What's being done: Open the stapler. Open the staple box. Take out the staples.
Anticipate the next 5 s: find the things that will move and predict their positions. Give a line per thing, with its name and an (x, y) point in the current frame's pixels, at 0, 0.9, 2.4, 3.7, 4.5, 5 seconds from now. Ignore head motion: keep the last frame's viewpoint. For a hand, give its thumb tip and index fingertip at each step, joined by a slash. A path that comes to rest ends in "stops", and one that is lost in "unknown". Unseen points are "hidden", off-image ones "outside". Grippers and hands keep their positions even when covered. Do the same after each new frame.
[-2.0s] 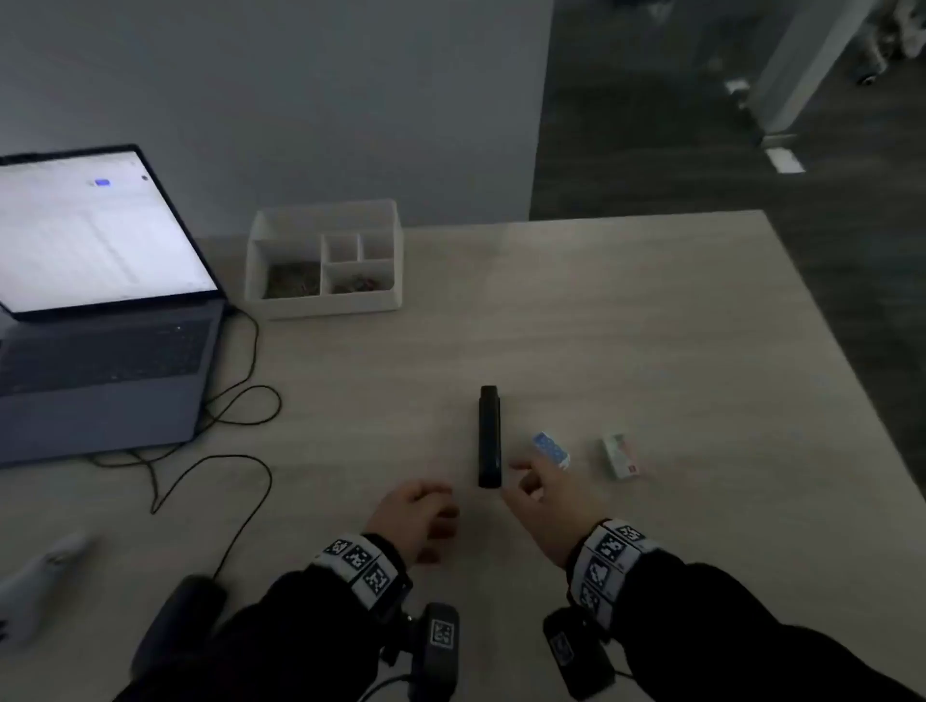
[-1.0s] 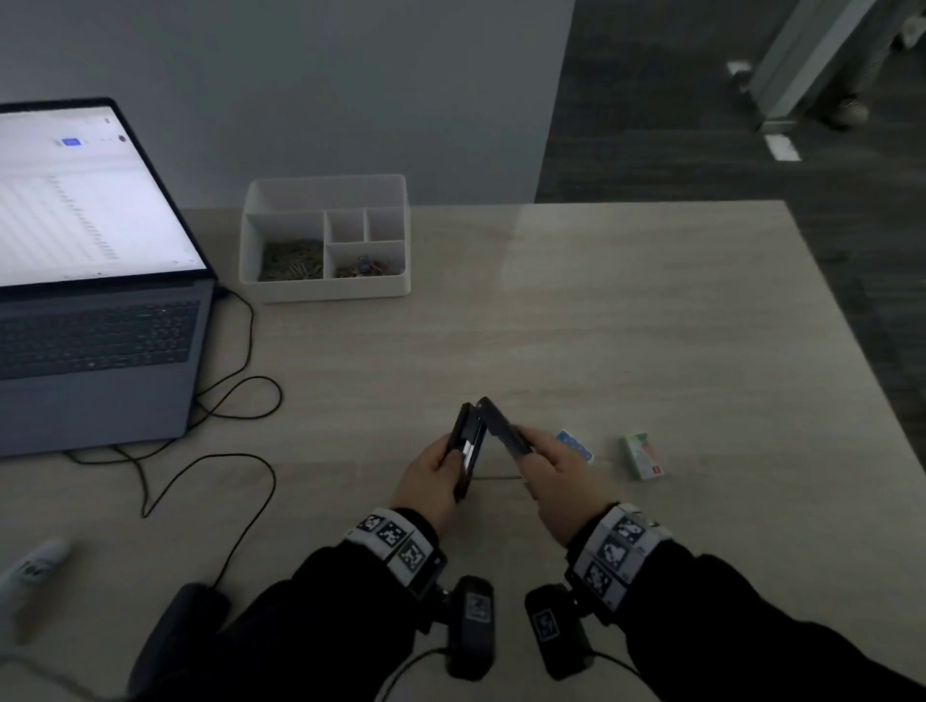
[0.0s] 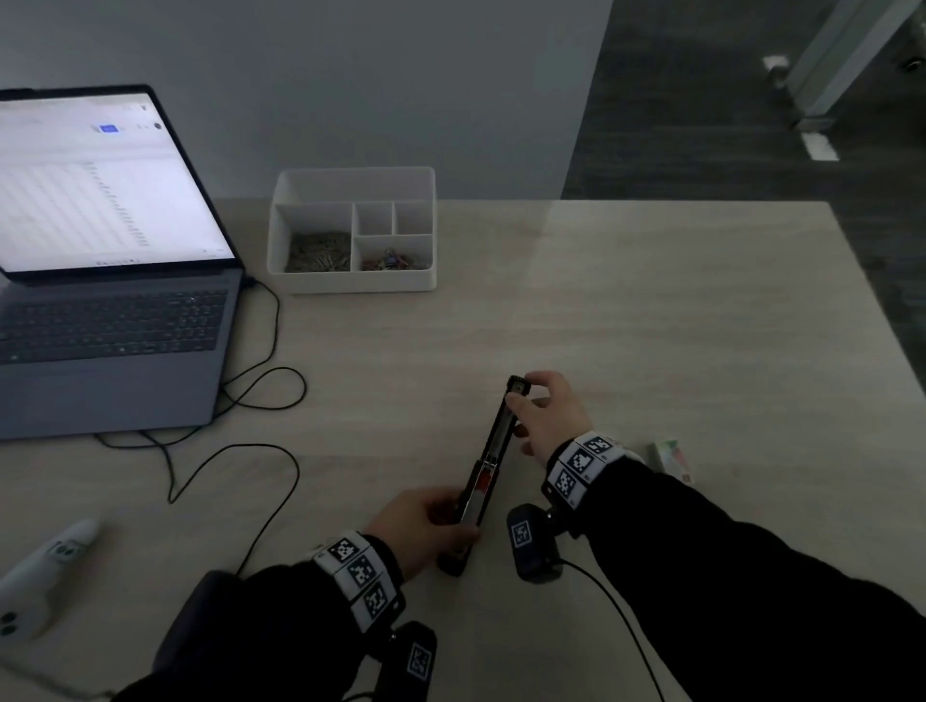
small blue and white stapler: (597, 457) (599, 468) (567, 510) (586, 525) stops
pink and green staple box: (673, 460) (673, 460) (673, 460) (528, 523) (517, 535) (514, 529)
left hand: (477, 524)/(485, 496) (485, 508)/(468, 482) (512, 500)/(529, 511) (512, 529)/(522, 512) (503, 539)/(508, 521) (494, 537)/(499, 517)
right hand: (510, 390)/(525, 375) (589, 475)/(580, 438) (566, 457)/(573, 447) (561, 532)/(568, 506) (547, 528)/(553, 531) (604, 506)/(620, 525)

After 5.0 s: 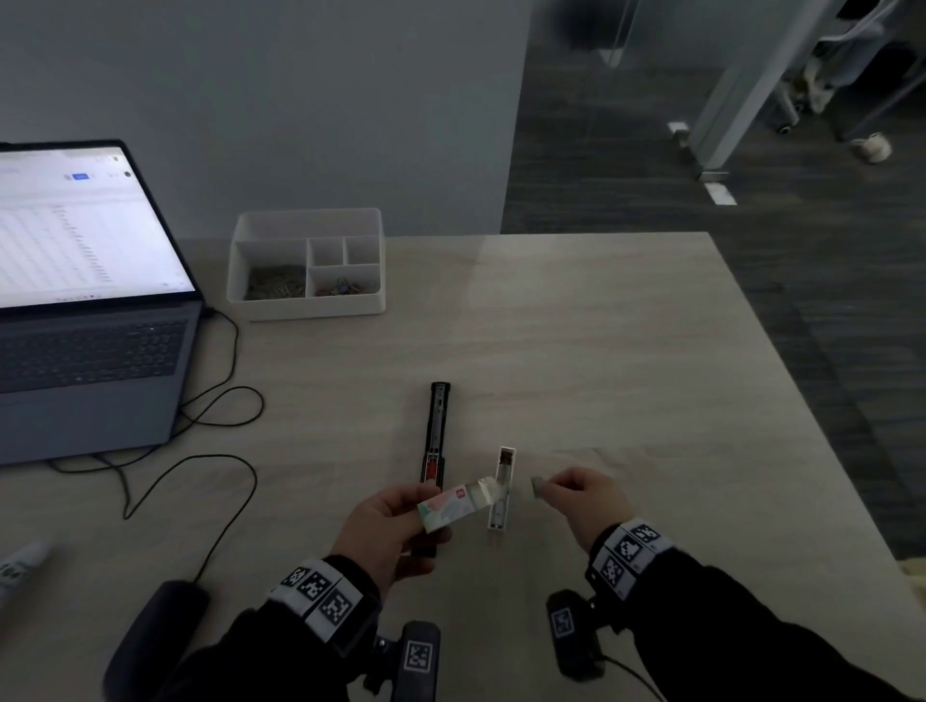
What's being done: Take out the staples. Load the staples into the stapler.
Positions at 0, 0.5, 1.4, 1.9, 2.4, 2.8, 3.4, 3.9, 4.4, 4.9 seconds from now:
pink and green staple box: (454, 505) (455, 499) (458, 498) (471, 497) (531, 451) (574, 437) (563, 435) stops
strip of staples: (538, 488) hidden hidden hidden hidden (567, 493) (536, 493) (461, 505) (425, 518) (467, 504)
left hand: (436, 511)/(441, 495) (436, 508)/(443, 491) (444, 502)/(450, 488) (454, 496)/(466, 485) (458, 490)/(464, 490) (425, 484)/(427, 488) (443, 483)/(444, 489) (457, 503)/(468, 501) (423, 516)/(430, 518) (468, 514)/(474, 508)
right hand: (534, 481)/(547, 496) (556, 482)/(565, 478) (496, 489)/(497, 492) (489, 486)/(495, 491) (523, 463)/(531, 448) (559, 448)/(572, 436) (533, 503)/(532, 494) (465, 513)/(465, 508) (462, 520)/(462, 510) (468, 507)/(472, 504)

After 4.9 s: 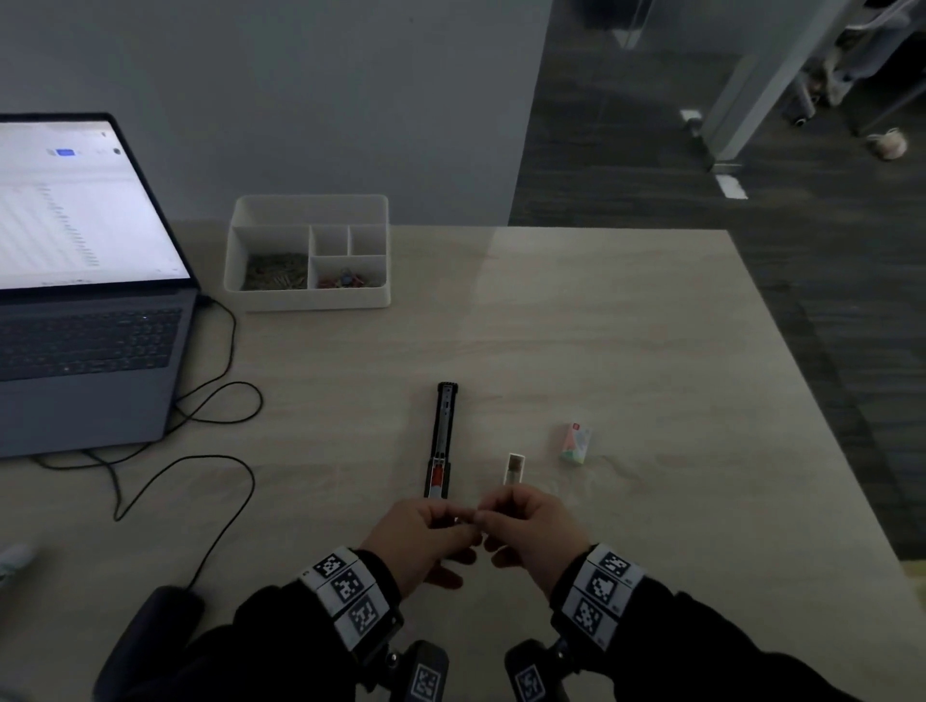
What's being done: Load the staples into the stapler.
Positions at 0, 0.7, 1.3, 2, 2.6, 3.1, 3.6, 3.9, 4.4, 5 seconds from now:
strip of staples: (476, 518) hidden hidden (438, 512) (426, 502) (429, 497) (422, 501) (414, 513) (431, 493) (430, 493)
left hand: (477, 528)/(482, 521) (441, 523)/(451, 516) (434, 525)/(444, 521) (441, 519)/(449, 512) (410, 528)/(405, 519) (395, 524)/(387, 517) (401, 529)/(392, 516) (413, 528)/(403, 517) (430, 537)/(412, 509) (432, 539)/(423, 517)
right hand: (477, 520)/(480, 518) (519, 492)/(518, 500) (508, 497)/(510, 504) (440, 525)/(434, 518) (437, 499)/(437, 503) (435, 487)/(435, 493) (423, 492)/(430, 506) (413, 510)/(419, 513) (442, 472)/(439, 483) (432, 479)/(434, 485)

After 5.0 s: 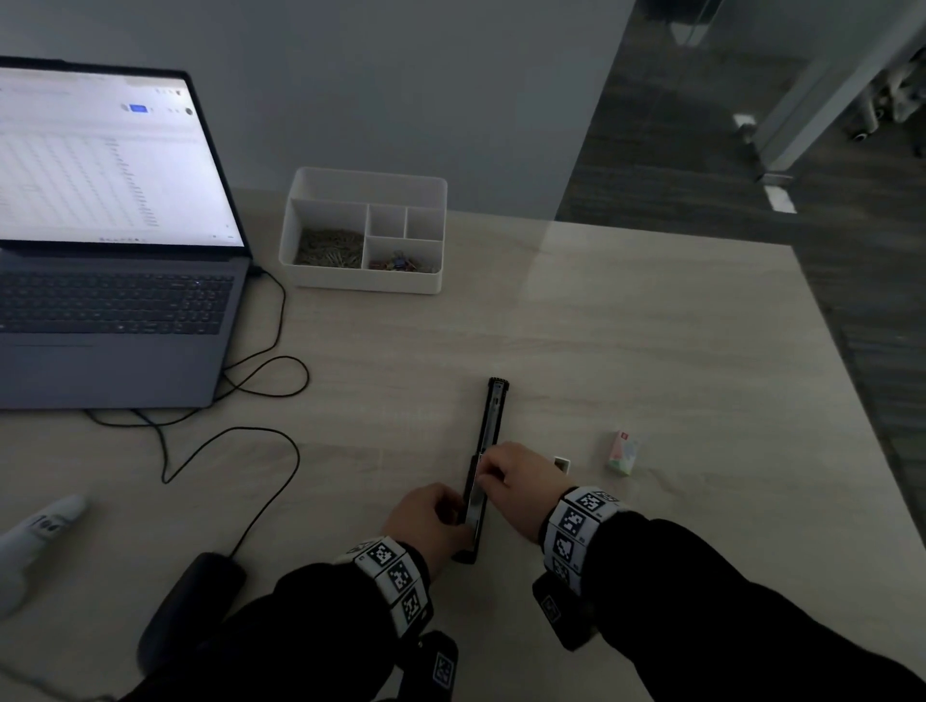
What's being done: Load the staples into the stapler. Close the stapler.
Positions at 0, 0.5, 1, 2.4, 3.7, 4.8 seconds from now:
black stapler: (480, 463) (481, 464) (481, 465) (482, 467) (513, 498) (495, 463)
left hand: (474, 535)/(467, 511) (475, 534)/(465, 513) (476, 533)/(467, 517) (474, 531)/(469, 515) (487, 462)/(520, 495) (492, 478)/(493, 474)
right hand: (480, 475)/(481, 481) (479, 480)/(480, 488) (481, 479)/(484, 488) (499, 436)/(497, 449) (540, 470)/(534, 443) (578, 480)/(578, 475)

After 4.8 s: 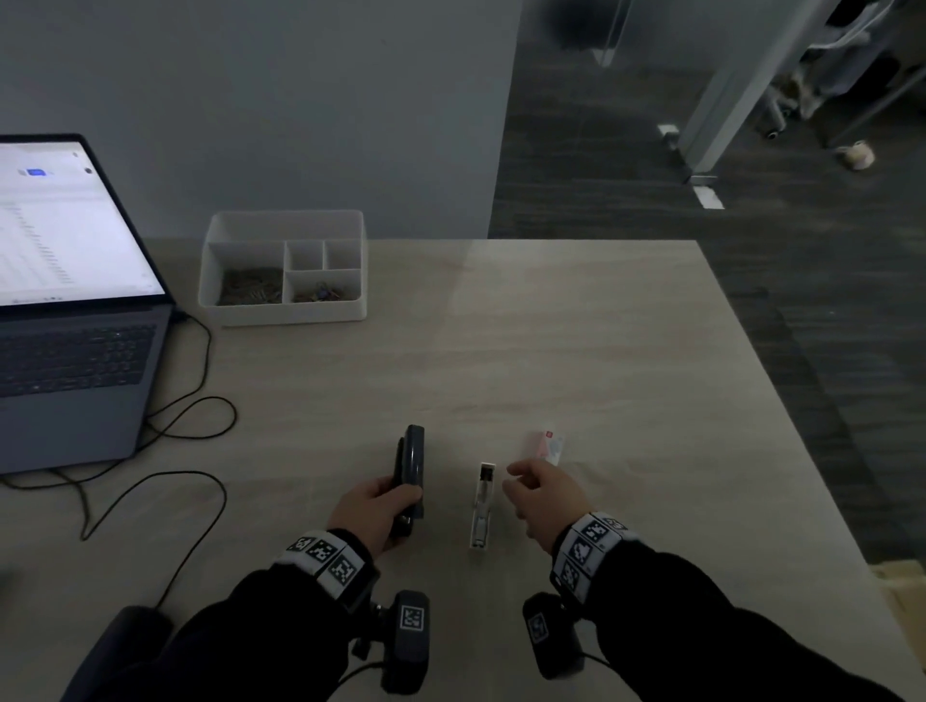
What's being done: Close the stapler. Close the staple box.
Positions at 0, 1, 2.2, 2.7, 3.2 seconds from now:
small blue and white stapler: (482, 505) (482, 479) (473, 488) (479, 475) (481, 475)
pink and green staple box: (548, 447) (548, 447) (548, 447) (548, 447) (551, 471)
left hand: (419, 491)/(420, 487) (414, 468)/(420, 467) (458, 494)/(459, 503) (417, 483)/(401, 469) (424, 478)/(413, 463)
right hand: (502, 482)/(503, 478) (502, 450)/(503, 452) (466, 510)/(473, 489) (479, 492)/(491, 473) (544, 486)/(544, 469)

